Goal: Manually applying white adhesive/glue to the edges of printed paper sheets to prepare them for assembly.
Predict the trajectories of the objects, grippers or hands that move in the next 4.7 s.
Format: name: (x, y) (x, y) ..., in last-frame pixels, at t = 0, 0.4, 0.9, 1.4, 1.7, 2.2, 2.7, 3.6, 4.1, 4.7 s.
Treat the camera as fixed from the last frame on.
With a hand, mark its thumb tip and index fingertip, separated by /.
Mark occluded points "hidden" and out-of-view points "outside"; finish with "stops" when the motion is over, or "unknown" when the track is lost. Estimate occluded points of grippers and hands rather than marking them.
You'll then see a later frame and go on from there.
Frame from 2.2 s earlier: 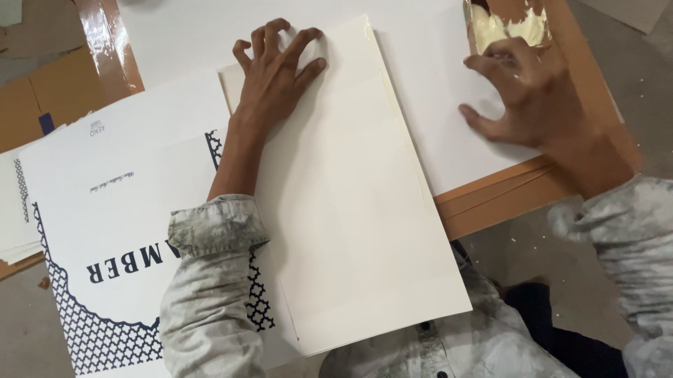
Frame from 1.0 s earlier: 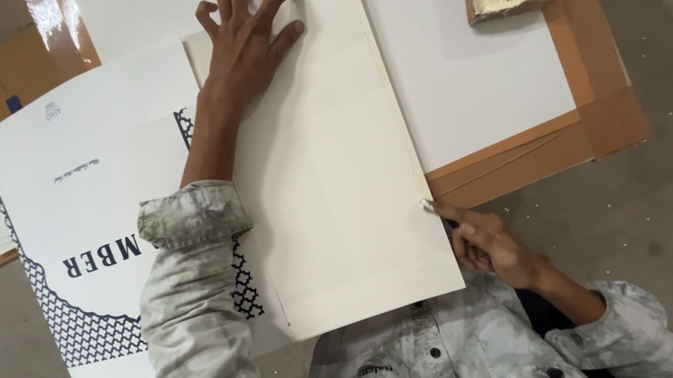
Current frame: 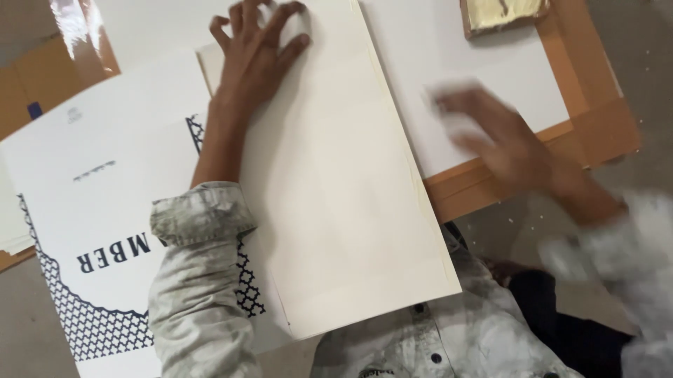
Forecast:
right hand: (456, 135)/(440, 105) (394, 10)/outside (412, 115)/(381, 96) (471, 199)/(418, 210) (491, 192)/(432, 189) (495, 270)/(459, 295) (477, 185)/(447, 168) (402, 36)/(358, 15) (412, 16)/outside (419, 52)/(360, 40)

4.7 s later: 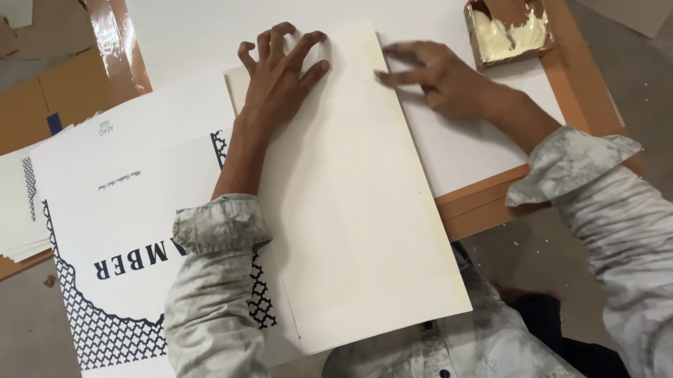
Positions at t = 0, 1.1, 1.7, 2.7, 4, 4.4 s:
white AMBER printed paper sheet: (248, 218) (248, 218) (248, 218) (258, 214) hidden outside
left hand: (327, 67)/(321, 41) (325, 67)/(321, 43) (322, 64)/(317, 39) (314, 93)/(292, 46) unknown
right hand: (429, 86)/(375, 74) (492, 307)/(466, 322) (359, 44)/outside (498, 147)/(489, 116) unknown

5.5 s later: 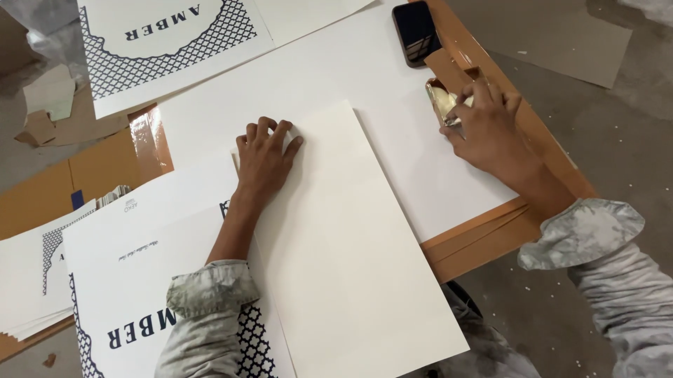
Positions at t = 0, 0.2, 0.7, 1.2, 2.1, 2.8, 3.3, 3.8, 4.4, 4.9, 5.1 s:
left hand: (298, 141)/(289, 127) (298, 141)/(288, 128) (297, 140)/(288, 127) (297, 141)/(287, 129) (297, 141)/(286, 128) (298, 142)/(292, 119) (313, 151)/(302, 121) stops
right hand: (443, 135)/(451, 122) (441, 131)/(455, 115) (442, 132)/(455, 105) (430, 133)/(439, 114) (436, 144)/(455, 114) (440, 128)/(426, 117) (363, 109)/(349, 96) (374, 115)/(353, 106) (404, 166)/(374, 157) (426, 211)/(393, 193) (428, 218)/(398, 198)

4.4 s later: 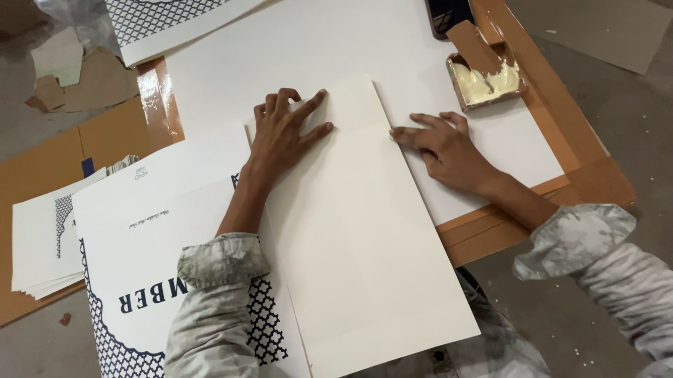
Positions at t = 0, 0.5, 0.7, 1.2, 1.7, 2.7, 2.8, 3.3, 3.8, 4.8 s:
right hand: (426, 150)/(394, 138) (446, 197)/(413, 177) (449, 204)/(419, 182) (450, 129)/(471, 95) (466, 127)/(482, 92) (490, 125)/(497, 97) (490, 128)/(496, 99) (503, 124)/(493, 111) (387, 98)/(375, 79) (438, 188)/(415, 179)

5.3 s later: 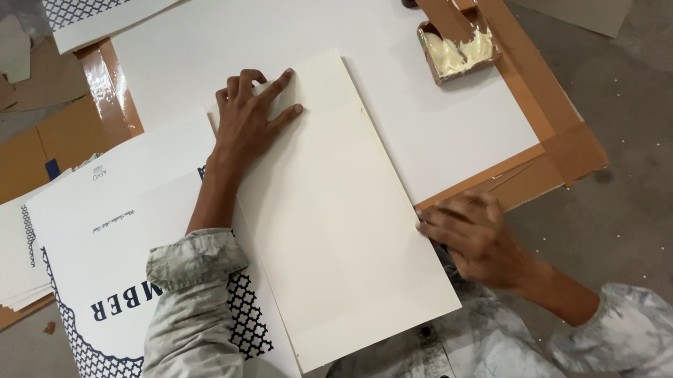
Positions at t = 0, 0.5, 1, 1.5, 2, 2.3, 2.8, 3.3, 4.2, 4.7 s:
right hand: (445, 235)/(421, 226) (486, 290)/(451, 285) (493, 289)/(476, 279) (372, 103)/(342, 76) (393, 119)/(352, 105) (447, 209)/(402, 210) (495, 278)/(448, 279) (363, 73)/(328, 45) (504, 294)/(445, 294) (464, 254)/(427, 245)

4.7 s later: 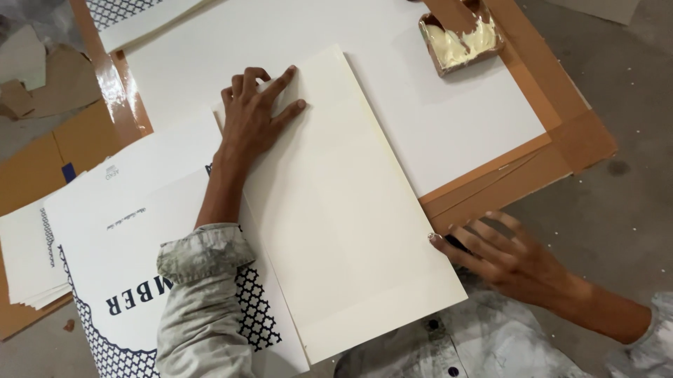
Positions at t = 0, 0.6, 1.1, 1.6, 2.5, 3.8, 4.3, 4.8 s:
white AMBER printed paper sheet: (242, 246) (242, 246) (242, 246) (242, 246) (242, 248) (201, 69) stops
left hand: (304, 105)/(291, 73) (305, 104)/(291, 71) (303, 105)/(290, 72) (305, 107)/(292, 74) (304, 105)/(272, 68) (310, 142)/(283, 61) (301, 140)/(293, 127) (301, 139)/(293, 126)
right hand: (475, 250)/(436, 241) (478, 271)/(455, 255) (492, 243)/(437, 230) (513, 299)/(470, 303) (450, 184)/(428, 171) (472, 119)/(474, 93) (447, 80)/(461, 57) (451, 81)/(459, 48)

